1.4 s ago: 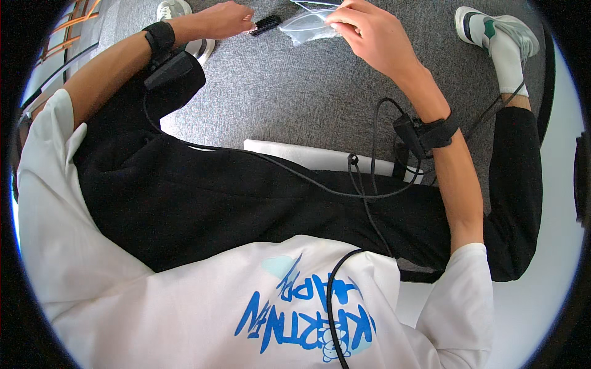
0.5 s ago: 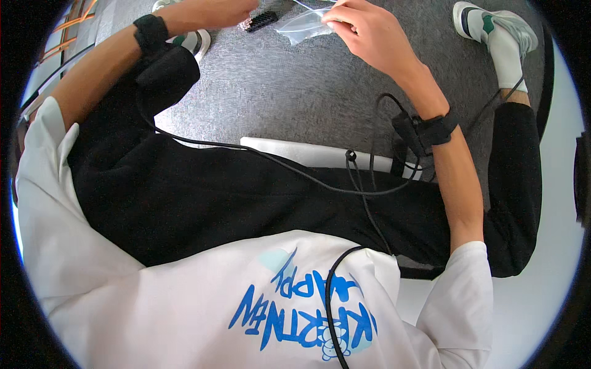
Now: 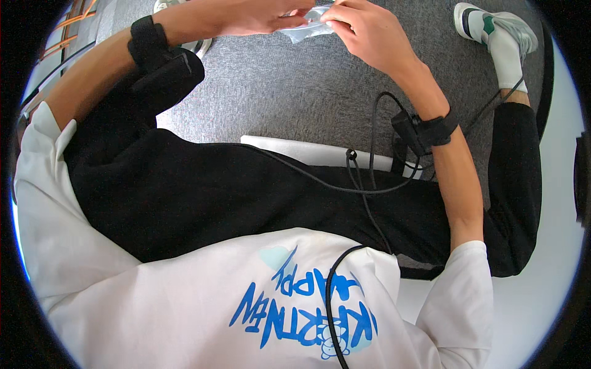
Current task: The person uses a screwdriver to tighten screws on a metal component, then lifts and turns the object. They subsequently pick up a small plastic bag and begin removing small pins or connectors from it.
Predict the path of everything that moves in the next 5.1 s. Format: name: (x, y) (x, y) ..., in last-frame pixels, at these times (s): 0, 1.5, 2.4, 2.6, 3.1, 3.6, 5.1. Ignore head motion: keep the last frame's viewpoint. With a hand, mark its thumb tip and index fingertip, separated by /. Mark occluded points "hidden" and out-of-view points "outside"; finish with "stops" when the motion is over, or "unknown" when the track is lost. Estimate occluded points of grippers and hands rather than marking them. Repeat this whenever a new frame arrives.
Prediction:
left hand: (304, 23)/(297, 12) (287, 3)/(273, 3) (234, 25)/(230, 21) (235, 26)/(233, 21) (224, 14)/(220, 11) (294, 28)/(289, 21) (276, 3)/(266, 5)

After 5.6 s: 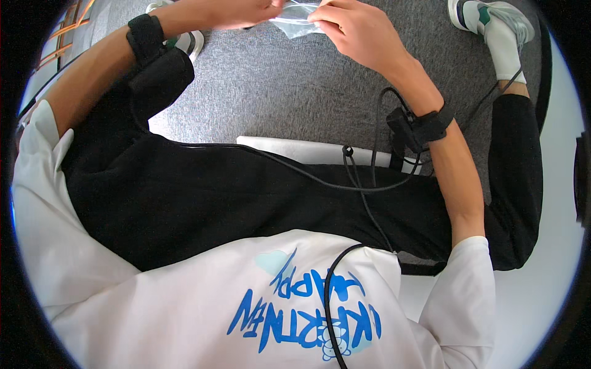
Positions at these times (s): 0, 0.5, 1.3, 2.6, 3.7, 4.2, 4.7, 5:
left hand: (279, 13)/(268, 12) (230, 24)/(225, 19) (230, 14)/(224, 13) (267, 6)/(256, 3) (235, 19)/(230, 18) (273, 8)/(261, 9) (252, 9)/(239, 7) (234, 25)/(225, 22)

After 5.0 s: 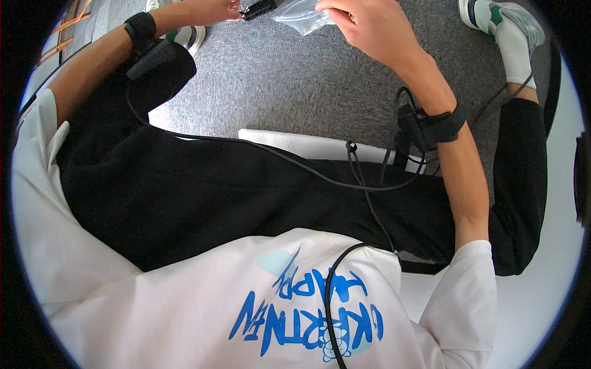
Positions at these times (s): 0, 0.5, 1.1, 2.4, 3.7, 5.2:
left hand: (237, 16)/(228, 13) outside (276, 2)/outside (240, 10)/(234, 9) (238, 9)/(230, 4) (235, 12)/(228, 9)

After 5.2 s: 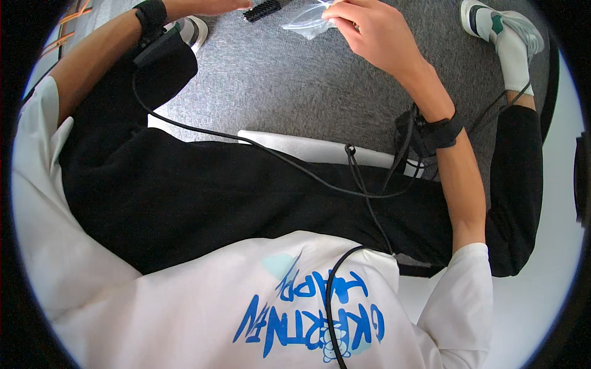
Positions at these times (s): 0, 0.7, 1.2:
left hand: (237, 12)/(230, 9) (315, 11)/(301, 10) (243, 18)/(227, 12)

